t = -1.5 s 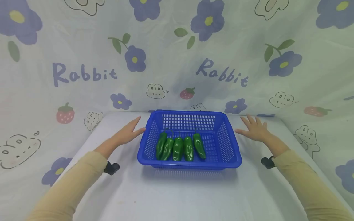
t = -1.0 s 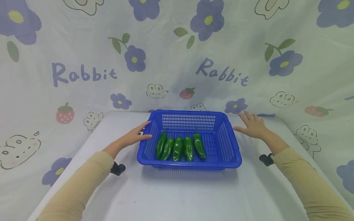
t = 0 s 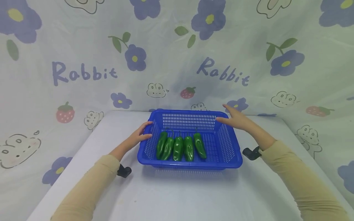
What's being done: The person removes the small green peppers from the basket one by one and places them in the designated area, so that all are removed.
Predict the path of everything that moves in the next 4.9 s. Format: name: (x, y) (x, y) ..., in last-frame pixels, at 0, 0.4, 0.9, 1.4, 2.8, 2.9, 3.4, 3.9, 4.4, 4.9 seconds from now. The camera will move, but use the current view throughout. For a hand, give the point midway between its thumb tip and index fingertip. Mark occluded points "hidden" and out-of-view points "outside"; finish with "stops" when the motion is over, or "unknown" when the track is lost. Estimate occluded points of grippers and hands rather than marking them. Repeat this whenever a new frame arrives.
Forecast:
small green pepper: (200, 145) (200, 145) (200, 145) (200, 145) (200, 147) (200, 147) (199, 142) (198, 137) (199, 132) (209, 124)
right hand: (215, 112) (207, 113) (198, 120) (192, 131) (191, 140) (191, 140) (190, 135) (191, 129) (193, 123) (204, 114)

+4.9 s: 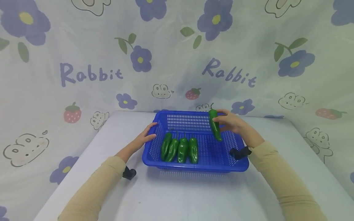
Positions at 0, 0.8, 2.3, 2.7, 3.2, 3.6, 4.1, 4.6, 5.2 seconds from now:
small green pepper: (215, 126) (236, 123) (251, 136) (249, 140) stops
right hand: (210, 116) (231, 112) (246, 127) (244, 131) (244, 136) (244, 137) (246, 133) (245, 125) (237, 114)

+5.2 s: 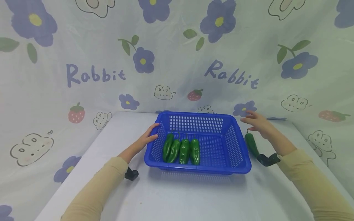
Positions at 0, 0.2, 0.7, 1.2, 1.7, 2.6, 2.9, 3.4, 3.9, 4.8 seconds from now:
small green pepper: (195, 152) (195, 152) (195, 152) (195, 152) (195, 152) (195, 152) (195, 152) (197, 152) (197, 150) (202, 137)
right hand: (239, 115) (234, 113) (218, 113) (204, 121) (195, 128) (189, 143) (187, 144) (188, 145) (188, 142) (195, 126)

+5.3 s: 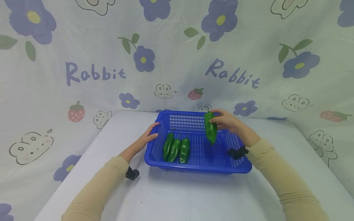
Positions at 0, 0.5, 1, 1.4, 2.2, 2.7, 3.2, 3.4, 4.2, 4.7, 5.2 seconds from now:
small green pepper: (211, 128) (218, 125) (228, 124) (236, 126) (252, 129) (259, 133) (263, 137) (263, 138) (265, 142) (263, 144) (262, 146)
right hand: (205, 117) (213, 114) (223, 113) (230, 114) (246, 117) (254, 121) (258, 125) (260, 127) (261, 132) (258, 134) (257, 136)

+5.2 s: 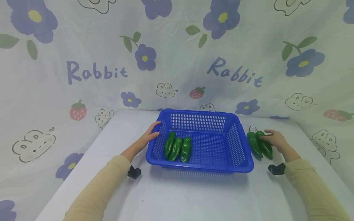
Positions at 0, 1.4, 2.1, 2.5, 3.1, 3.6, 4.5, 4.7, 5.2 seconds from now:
right hand: (259, 135) (258, 121) (241, 113) (229, 113) (220, 117) (206, 123) (188, 134) (186, 137) (182, 141)

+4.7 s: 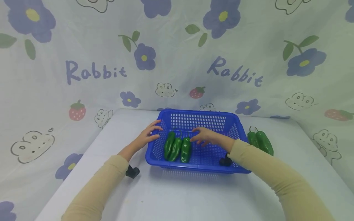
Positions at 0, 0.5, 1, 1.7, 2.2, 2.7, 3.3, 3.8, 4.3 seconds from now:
small green pepper: (186, 150) (186, 150) (186, 151) (191, 150) (194, 146) (197, 140) (204, 134) (212, 130) (224, 131)
right hand: (185, 137) (182, 141) (180, 143) (182, 142) (185, 137) (189, 130) (197, 123) (206, 117) (217, 118)

